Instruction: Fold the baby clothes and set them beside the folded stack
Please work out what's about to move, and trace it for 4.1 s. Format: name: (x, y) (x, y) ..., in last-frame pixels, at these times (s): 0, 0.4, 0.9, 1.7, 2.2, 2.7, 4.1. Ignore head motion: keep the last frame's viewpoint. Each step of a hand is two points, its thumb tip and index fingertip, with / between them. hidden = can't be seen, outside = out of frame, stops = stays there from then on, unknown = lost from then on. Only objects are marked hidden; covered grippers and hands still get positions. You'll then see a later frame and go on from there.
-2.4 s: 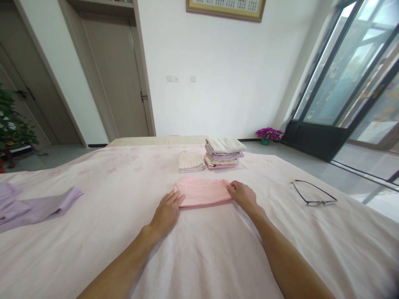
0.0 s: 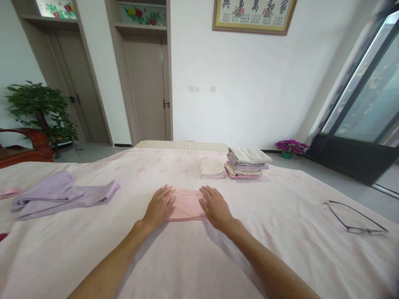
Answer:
left hand: (174, 199)/(176, 192) (180, 209)/(179, 196) (173, 209)/(173, 196) (175, 218)/(173, 217) (174, 218)/(171, 219) (170, 217)/(170, 219) (179, 213)/(177, 198)
right hand: (203, 199)/(201, 191) (196, 213)/(196, 198) (203, 209)/(201, 197) (209, 213)/(208, 217) (209, 215)/(209, 218) (211, 217)/(209, 219) (194, 211)/(195, 197)

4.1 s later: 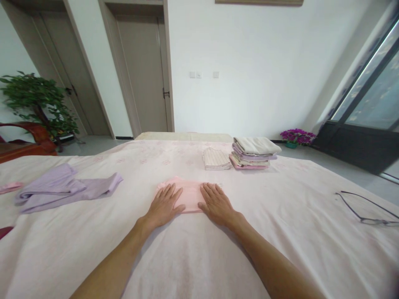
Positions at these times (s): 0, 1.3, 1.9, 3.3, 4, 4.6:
pink baby garment: (190, 196) (190, 196) (205, 190) stops
left hand: (184, 206)/(182, 190) (165, 187)/(165, 187) (203, 188)/(203, 182) (213, 219)/(218, 204) (216, 223)/(223, 208) (214, 214)/(220, 212)
right hand: (200, 204)/(201, 189) (196, 198)/(192, 191) (207, 190)/(201, 185) (218, 186)/(214, 178) (213, 187)/(210, 181) (215, 187)/(222, 187)

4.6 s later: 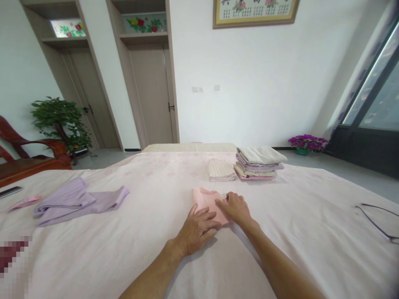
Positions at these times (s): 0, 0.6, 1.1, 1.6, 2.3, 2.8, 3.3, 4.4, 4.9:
pink baby garment: (209, 203) (212, 193) (215, 161) (215, 162) (216, 164) (220, 165) stops
lavender baby pants: (77, 202) (77, 202) (77, 202) (77, 202) (77, 202) (77, 202) (73, 202) (165, 213) (194, 209)
left hand: (218, 230)/(223, 228) (179, 191)/(186, 195) (185, 192)/(189, 196) (187, 193)/(191, 197) (186, 194)/(190, 197) (167, 197)/(168, 188) (109, 199)/(110, 198) (136, 190)/(134, 187) (135, 203)/(138, 199)
right hand: (219, 200)/(226, 199) (218, 181)/(218, 178) (222, 158)/(223, 157) unknown

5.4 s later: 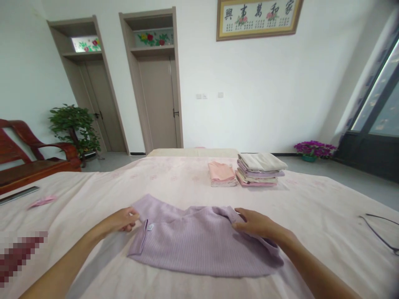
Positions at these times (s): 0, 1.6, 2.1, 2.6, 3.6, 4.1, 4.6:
lavender baby pants: (203, 241) hidden (224, 229) (221, 227) (221, 232) (225, 230) (224, 229)

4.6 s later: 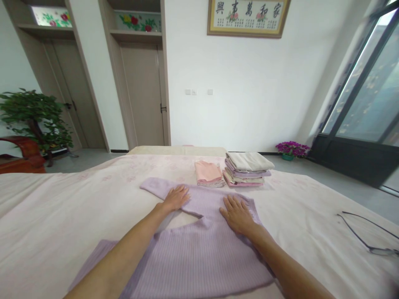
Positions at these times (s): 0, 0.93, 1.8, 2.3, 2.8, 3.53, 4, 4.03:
lavender baby pants: (209, 236) (204, 242) (204, 242) (206, 237) (205, 237) (206, 235) (191, 249) (191, 248)
left hand: (190, 196)/(189, 188) (176, 268)/(182, 237) (89, 278)/(106, 253) (113, 218)/(114, 219) (142, 188)/(138, 184) (138, 188)/(137, 187) (98, 224)/(93, 222) (96, 228)/(92, 226)

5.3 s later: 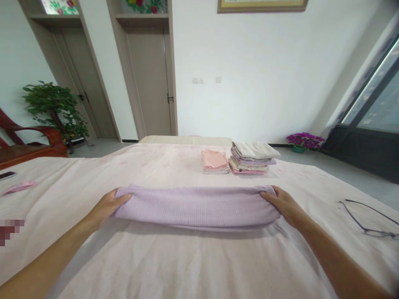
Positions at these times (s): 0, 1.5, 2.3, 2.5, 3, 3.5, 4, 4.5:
lavender baby pants: (198, 208) (198, 193) stops
left hand: (134, 194)/(132, 191) (146, 195)/(147, 193) (138, 185)/(136, 187) (142, 184)/(140, 185) (140, 187)/(138, 182) (159, 198)/(162, 197) (158, 197)/(157, 198) (157, 198)/(156, 199)
right hand: (260, 192)/(260, 190) (257, 207)/(253, 207) (248, 207)/(245, 209) (249, 210)/(245, 210) (238, 209)/(234, 209) (234, 208)/(231, 210) (240, 209)/(236, 211) (243, 213)/(237, 214)

